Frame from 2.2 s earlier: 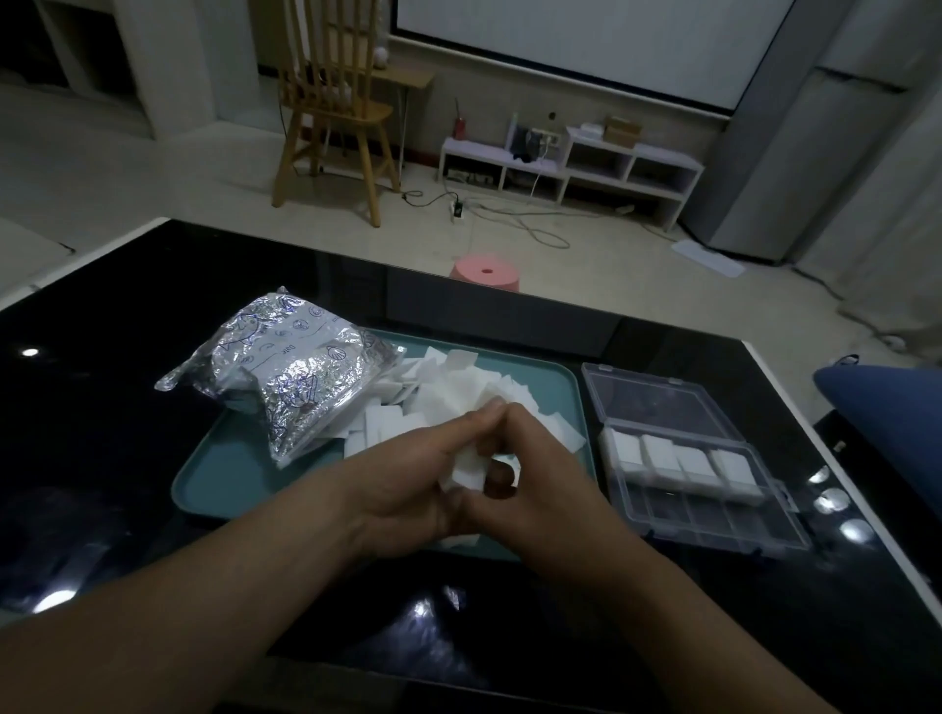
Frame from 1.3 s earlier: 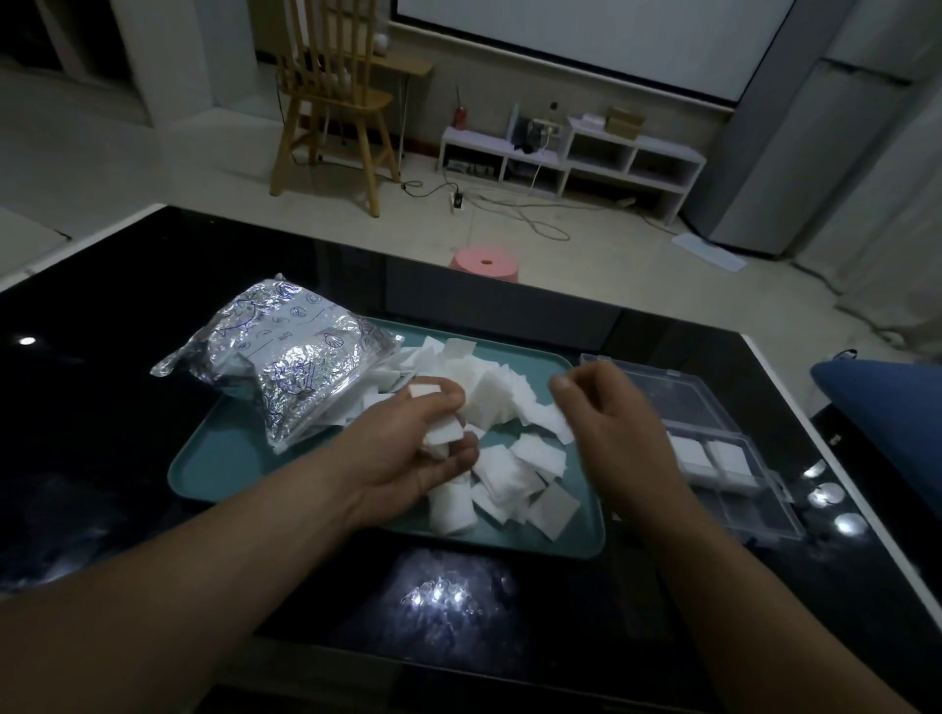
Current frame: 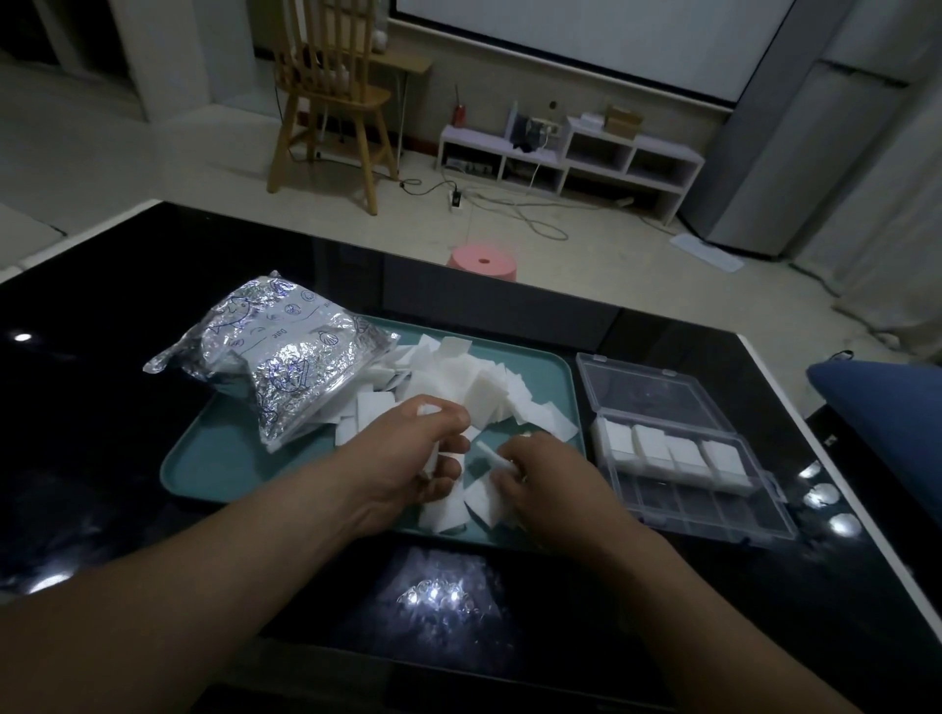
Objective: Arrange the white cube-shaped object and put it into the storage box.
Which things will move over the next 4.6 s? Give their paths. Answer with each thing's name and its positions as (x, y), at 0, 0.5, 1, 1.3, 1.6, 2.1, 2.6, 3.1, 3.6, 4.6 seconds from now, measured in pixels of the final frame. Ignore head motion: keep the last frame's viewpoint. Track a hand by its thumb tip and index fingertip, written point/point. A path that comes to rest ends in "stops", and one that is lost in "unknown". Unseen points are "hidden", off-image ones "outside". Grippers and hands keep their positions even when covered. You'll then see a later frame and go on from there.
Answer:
stack of white square pads: (431, 440) (455, 432) (460, 449) (466, 451) (480, 436) (443, 428) (449, 448) (462, 438) (467, 453) (489, 456)
left hand: (469, 418)/(472, 413) (492, 388)/(507, 417) (471, 361)/(527, 418) (477, 365)/(535, 420) (483, 382)/(519, 398) (473, 384)/(477, 398) (477, 424)/(486, 415) (512, 420)/(500, 414) (504, 406)/(527, 422) (500, 382)/(529, 424)
right hand: (497, 467)/(506, 478) (489, 422)/(495, 436) (450, 488)/(478, 451) (450, 490)/(475, 446) (476, 467)/(507, 432) (564, 421)/(562, 410) (539, 454)/(544, 450) (485, 444)/(487, 427) (459, 489)/(491, 454) (466, 486)/(505, 447)

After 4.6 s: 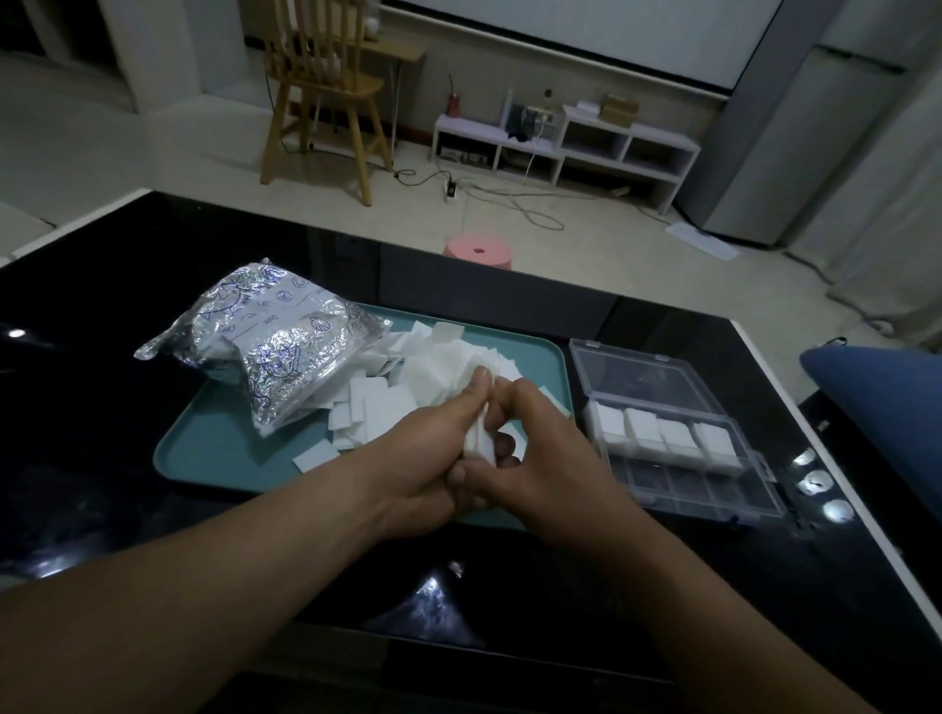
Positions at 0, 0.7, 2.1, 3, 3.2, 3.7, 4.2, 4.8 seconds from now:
stack of white square pads: (480, 436) (555, 427) (647, 479) (611, 469) stops
stack of white square pads: hidden hidden hidden hidden (517, 406) (492, 402) (480, 382) (465, 410)
left hand: (490, 363)/(519, 405) (533, 420)/(553, 396) (564, 422)/(574, 400) (437, 420)/(447, 396) (458, 413)/(457, 415) (463, 407)/(454, 426) (469, 399)/(485, 413) (466, 377)/(475, 365)
right hand: (457, 466)/(496, 427) (548, 414)/(558, 428) (635, 431)/(649, 442) (488, 457)/(500, 445) (530, 403)/(514, 404) (500, 400)/(500, 404) (498, 389)/(493, 394) (434, 421)/(472, 406)

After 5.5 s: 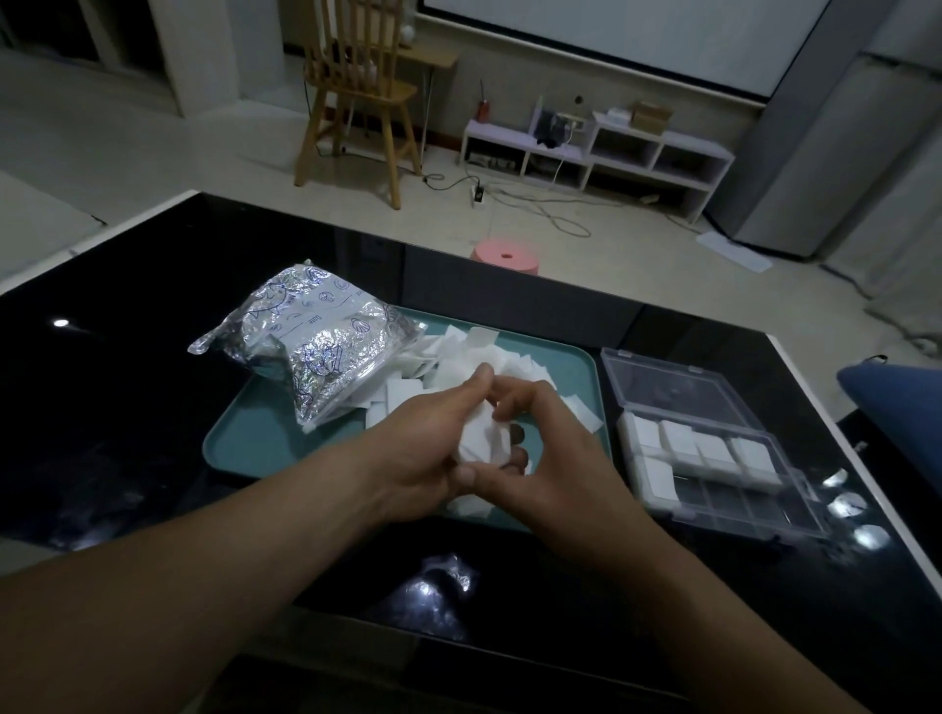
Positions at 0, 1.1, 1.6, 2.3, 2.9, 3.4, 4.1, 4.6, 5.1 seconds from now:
stack of white square pads: (483, 437) (484, 454) (430, 421) (457, 422) (404, 400) (376, 406) (376, 405) (370, 396) (451, 409)
left hand: (496, 367)/(527, 400) (504, 375)/(539, 421) (458, 387)/(460, 384) (454, 364)/(497, 393) (430, 359)/(433, 364) (404, 373)/(411, 371) (403, 372)/(408, 370) (392, 366)/(396, 360) (474, 362)/(500, 384)
right hand: (461, 473)/(500, 420) (458, 480)/(489, 435) (524, 384)/(544, 352) (463, 422)/(483, 433) (526, 384)/(523, 397) (454, 463)/(448, 429) (453, 433)/(461, 406) (444, 406)/(432, 400) (450, 415)/(458, 399)

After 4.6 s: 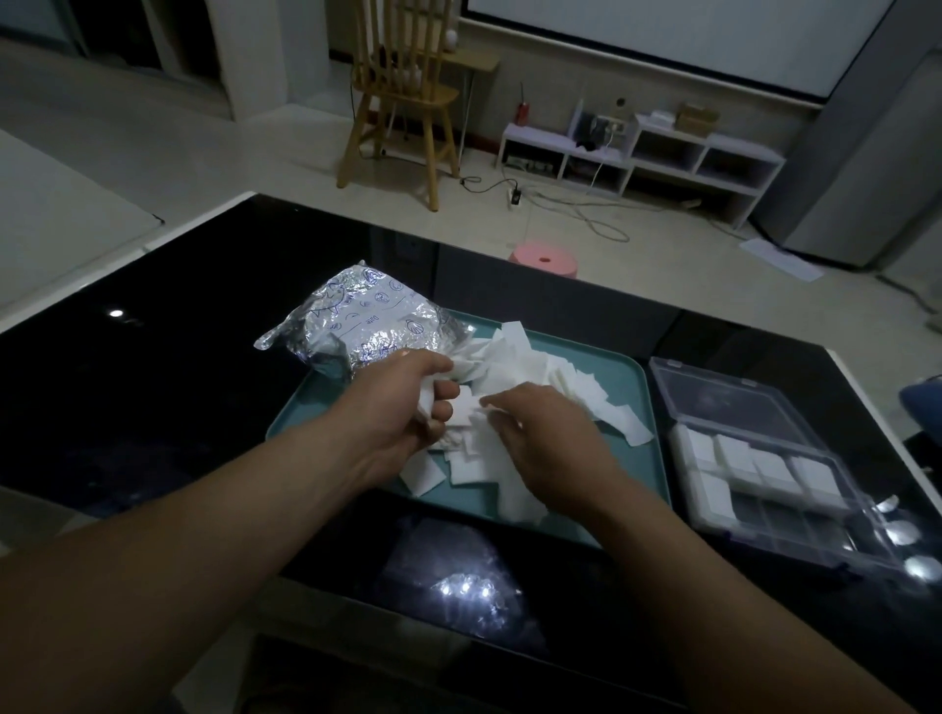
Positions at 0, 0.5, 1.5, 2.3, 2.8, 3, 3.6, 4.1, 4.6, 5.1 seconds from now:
stack of white square pads: (427, 397) (513, 414) (547, 444) (607, 458) (478, 418) (450, 391) (480, 389) (634, 420) (702, 454) (733, 465)
left hand: (450, 368)/(452, 363) (534, 368)/(558, 390) (559, 380)/(590, 410) (629, 397)/(648, 421) (505, 403)/(510, 383) (478, 364)/(482, 359) (506, 384)/(510, 365) (642, 415)/(653, 390) (696, 401)/(731, 423) (712, 432)/(744, 434)
right hand: (497, 410)/(483, 404) (514, 420)/(519, 405) (531, 488)/(566, 443) (616, 456)/(620, 455) (562, 483)/(559, 443) (506, 485)/(501, 428) (597, 400)/(580, 413) (640, 423)/(636, 436) (673, 480)/(709, 450) (718, 459)/(748, 455)

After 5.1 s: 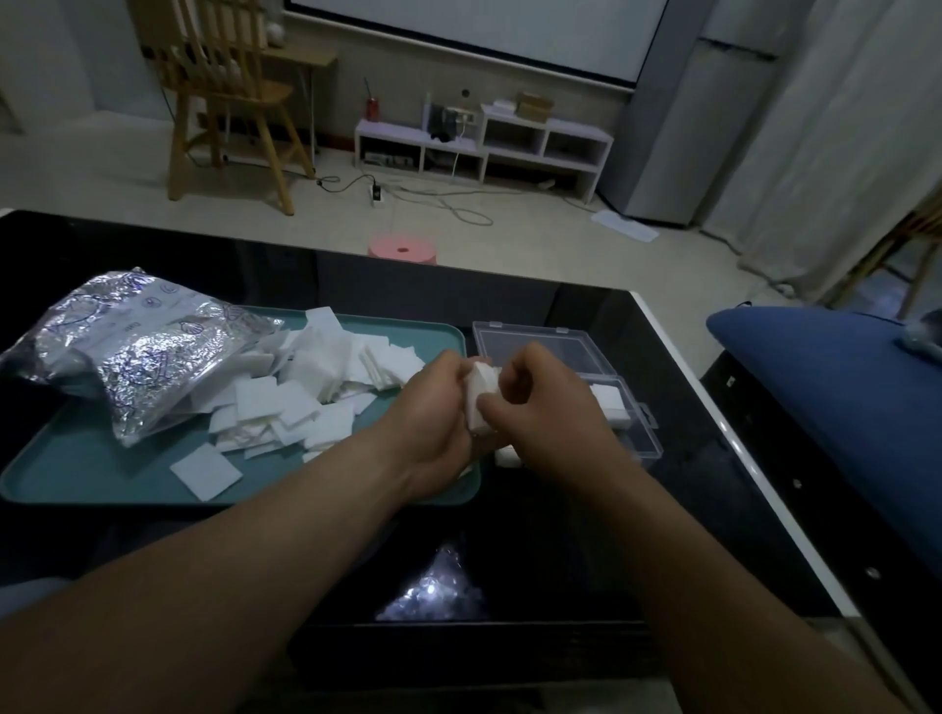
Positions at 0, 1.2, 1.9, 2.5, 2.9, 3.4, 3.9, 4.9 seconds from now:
stack of white square pads: (483, 397) (549, 435) stops
stack of white square pads: hidden hidden hidden (376, 362) (380, 374) (422, 331) (379, 351) (357, 392)
left hand: (475, 373)/(508, 370) (536, 462)/(526, 451) (442, 406)/(447, 395) (302, 342)/(320, 332) (311, 338)/(328, 331) (363, 358)/(368, 359) (341, 372)/(343, 379) (333, 366)/(361, 372)
right hand: (482, 396)/(504, 387) (565, 442)/(568, 433) (514, 379)/(512, 383) (353, 386)/(384, 325) (384, 387)/(384, 378) (428, 345)/(422, 336) (404, 350)/(399, 349) (355, 390)/(360, 380)

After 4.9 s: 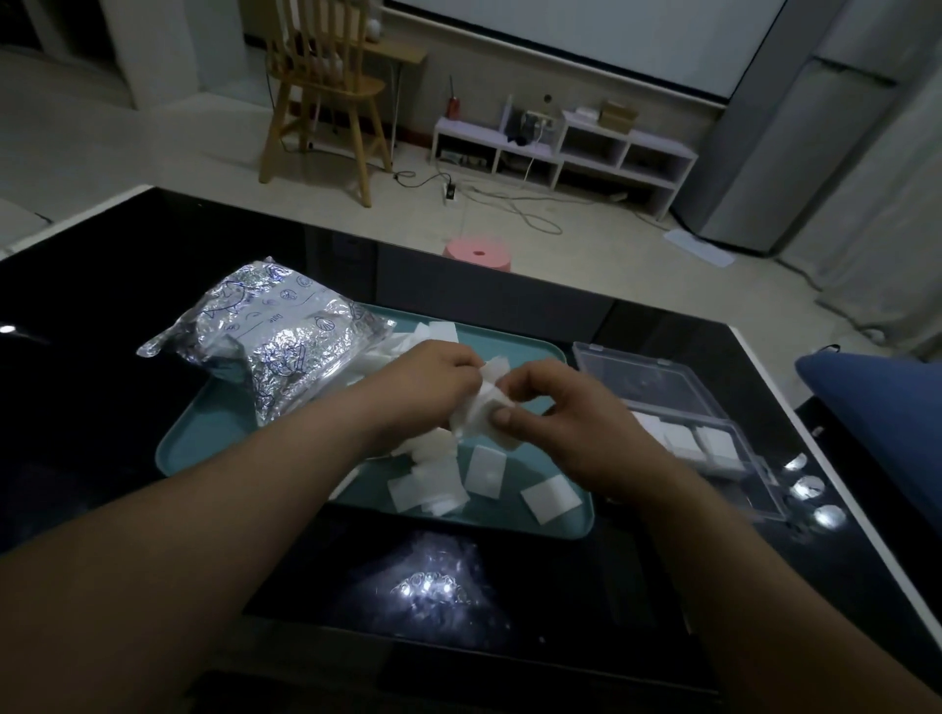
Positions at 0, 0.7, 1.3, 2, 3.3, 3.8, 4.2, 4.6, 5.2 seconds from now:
stack of white square pads: (490, 412) (514, 392) (498, 375) (506, 370) (520, 420) (527, 414) (533, 411) (527, 406) (529, 415)
left hand: (466, 382)/(491, 390) (490, 392)/(513, 384) (490, 361)/(511, 334) (520, 391)/(532, 350) (532, 355)/(570, 394) (524, 392)/(569, 394) (527, 384)/(554, 393) (536, 380)/(572, 401) (541, 393)/(561, 390)
right hand: (493, 411)/(497, 401) (506, 388)/(526, 375) (509, 373)/(507, 406) (515, 368)/(518, 383) (505, 457)/(541, 417) (531, 428)/(552, 415) (547, 420)/(566, 423) (506, 443)/(538, 413) (527, 415)/(532, 408)

